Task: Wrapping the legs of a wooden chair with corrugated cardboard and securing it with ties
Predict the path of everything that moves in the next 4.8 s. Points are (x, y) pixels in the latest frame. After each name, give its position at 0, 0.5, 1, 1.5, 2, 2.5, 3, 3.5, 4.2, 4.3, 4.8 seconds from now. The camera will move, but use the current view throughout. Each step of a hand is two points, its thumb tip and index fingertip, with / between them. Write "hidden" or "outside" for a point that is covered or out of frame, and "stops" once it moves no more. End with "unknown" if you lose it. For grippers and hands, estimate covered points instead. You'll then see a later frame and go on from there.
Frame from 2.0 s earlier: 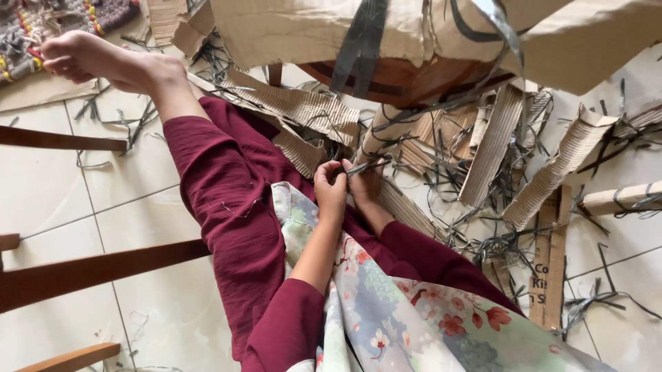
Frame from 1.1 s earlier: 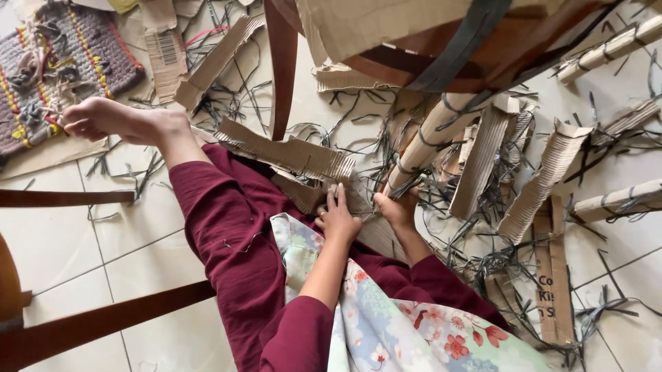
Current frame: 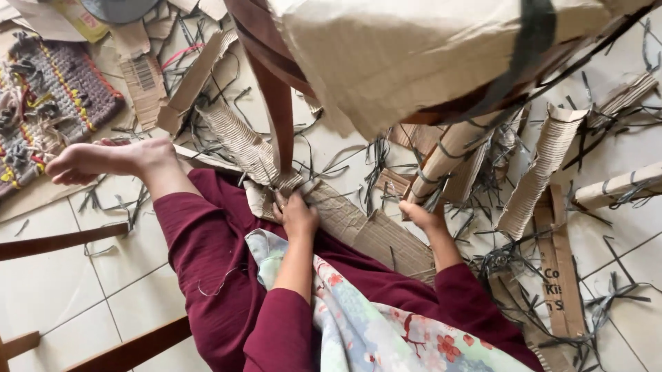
wooden chair: (393, 67) (401, 92) (392, 72) (348, 43) (354, 39) (352, 36) (365, 23) (372, 15) (376, 17) (375, 19) (384, 20)
long corrugated cardboard strip: (319, 99) (319, 99) (319, 99) (319, 99) (319, 99) (319, 99) (319, 99) (319, 99) (396, 136) (401, 130) (411, 174)
left hand: (313, 209)/(300, 194) (318, 186)/(287, 168) (308, 185)/(291, 180) (300, 199)/(286, 193) (317, 203)/(305, 208) (321, 195)/(306, 202) (323, 195)/(307, 199) (325, 197)/(309, 201) (338, 202)/(320, 194) (337, 202)/(318, 194) (340, 198)/(319, 188)
right hand: (396, 206)/(410, 193) (417, 205)/(426, 199) (420, 199)/(438, 184) (419, 189)/(426, 172) (435, 154)/(452, 145) (351, 194)/(354, 172) (341, 189)/(342, 174) (311, 146)/(309, 139) (329, 174)/(321, 165) (340, 192)/(332, 172) (336, 197)/(340, 176)

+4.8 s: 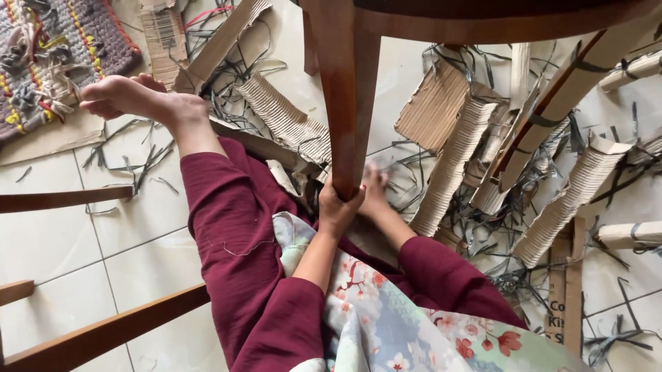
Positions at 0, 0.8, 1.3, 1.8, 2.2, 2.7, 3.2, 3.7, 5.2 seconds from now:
wooden chair: (455, 21) (465, 47) (472, 63) (473, 78) (479, 78) (480, 80) (449, 102) stops
short bent cardboard piece: (284, 178) (284, 178) (284, 178) (284, 178) (284, 178) (284, 178) (284, 178) (284, 166) (334, 207)
left hand: (366, 190)/(346, 176) (377, 221)/(366, 178) (364, 234)/(368, 219) (356, 238)/(352, 245) (358, 237)/(354, 241) (357, 236)/(352, 231) (358, 240)/(353, 238) (354, 240)/(353, 237) (318, 199)/(308, 186)
right hand: (351, 189)/(360, 169) (344, 185)/(372, 166) (363, 191)/(373, 182) (365, 190)/(369, 183) (368, 191)/(372, 184) (373, 205)/(390, 202) (336, 207)/(341, 187) (323, 182)/(320, 167) (349, 208)/(342, 194)

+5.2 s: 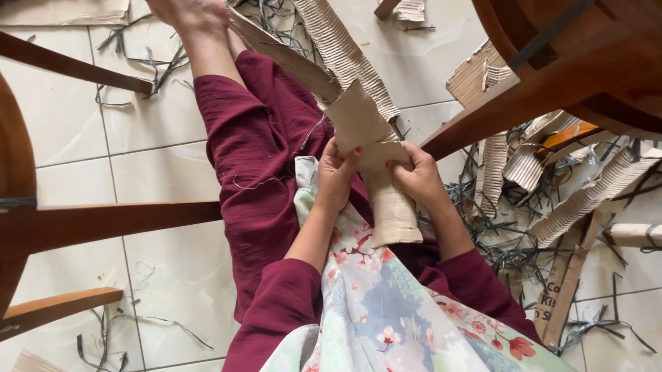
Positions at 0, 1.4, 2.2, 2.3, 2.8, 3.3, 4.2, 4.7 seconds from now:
short bent cardboard piece: (376, 165) (447, 153) (361, 60) stops
left hand: (358, 151)/(348, 135) (403, 190)/(398, 165) (355, 147)/(358, 123) (351, 151)/(357, 131) (361, 169)/(377, 155) (380, 173)/(391, 168) (389, 199)/(394, 194) (392, 200)/(397, 197)
right hand: (389, 168)/(385, 151) (453, 173)/(460, 162) (384, 186)/(379, 174) (381, 192)/(377, 179) (384, 183)/(380, 173) (417, 209)/(407, 197) (471, 188)/(469, 178) (475, 171)/(471, 159)

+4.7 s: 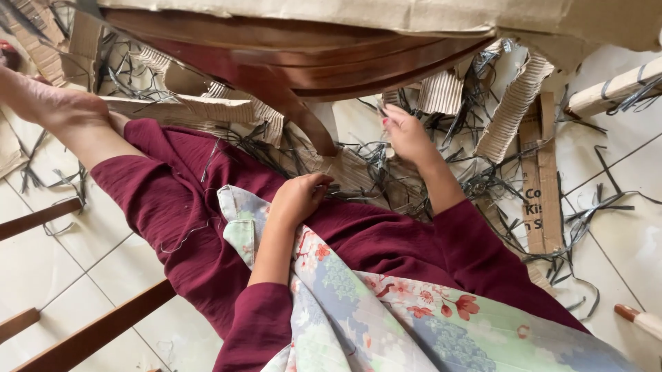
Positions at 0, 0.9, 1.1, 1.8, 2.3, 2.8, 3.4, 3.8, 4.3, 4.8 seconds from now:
long corrugated cardboard strip: (394, 101) (398, 113) (412, 123) (393, 156) (397, 156) (423, 202) (340, 170) (352, 153) (316, 121) (313, 109)
left hand: (324, 190)/(329, 184) (398, 225)/(410, 208) (384, 207)/(388, 194) (382, 194)/(386, 172) (371, 195)/(377, 174) (369, 189)/(338, 144) (303, 141)/(305, 138) (315, 131)/(315, 125) (316, 146)/(298, 132) (327, 159)/(314, 134)
right hand: (384, 122)/(378, 110) (414, 102)/(399, 91) (423, 101)/(406, 95) (410, 129)/(409, 147) (402, 144)/(413, 148) (403, 174)/(420, 185) (357, 118)/(364, 135) (335, 151)/(346, 136) (326, 119)/(354, 106) (416, 97)/(421, 113)

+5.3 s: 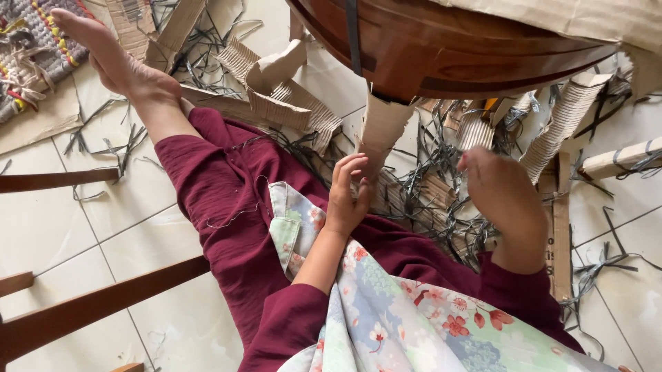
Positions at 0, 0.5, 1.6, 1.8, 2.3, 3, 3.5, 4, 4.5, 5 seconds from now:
long corrugated cardboard strip: (382, 132) (379, 138) (379, 100) stops
black plastic tie: hidden hidden (414, 118) (413, 122) (404, 125) (388, 119) (395, 126) (396, 118) (410, 114) (414, 122)
left hand: (366, 181)/(366, 158) (341, 118)/(361, 106) (400, 121)/(400, 112) (395, 124)/(404, 117) (398, 126)/(396, 127) (382, 128)/(381, 99) (403, 142)/(404, 141) (370, 125)/(385, 143) (399, 139)/(404, 137) (419, 147)/(405, 125)
right hand: (475, 161)/(464, 172) (449, 107)/(440, 95) (416, 132)/(405, 134) (403, 142)/(397, 144) (408, 131)/(404, 135) (409, 123)/(399, 126) (409, 124)/(402, 128) (428, 109)/(415, 118) (418, 106)/(424, 110) (424, 131)/(440, 137)

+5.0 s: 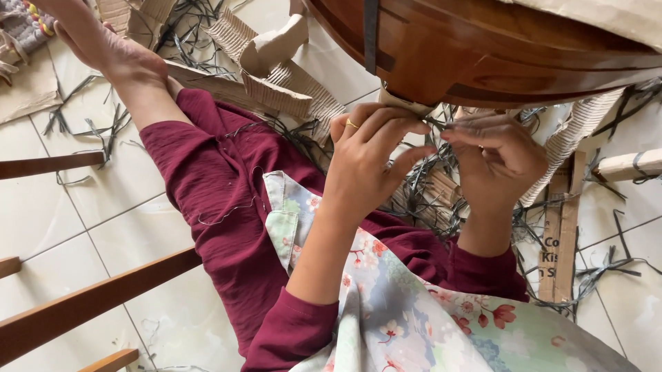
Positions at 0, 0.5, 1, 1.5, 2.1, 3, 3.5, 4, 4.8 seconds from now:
black plastic tie: (431, 123) (430, 126) (419, 124) (422, 122) (411, 120) (408, 123) (405, 121) (410, 125) (387, 113)
left hand: (437, 152)/(423, 127) (419, 132)/(430, 132) (419, 136)/(420, 136) (410, 122)/(414, 124) (406, 128)/(402, 113) (402, 139)/(361, 109) (405, 141)/(366, 126) (379, 129)/(356, 135) (361, 200)/(363, 194)
right hand: (439, 131)/(457, 139) (449, 147)/(442, 150) (445, 131)/(418, 139) (431, 128)/(422, 136) (423, 120)/(417, 126) (419, 127)/(413, 132) (412, 132)/(413, 138) (435, 121)/(441, 122) (408, 159)/(412, 147)

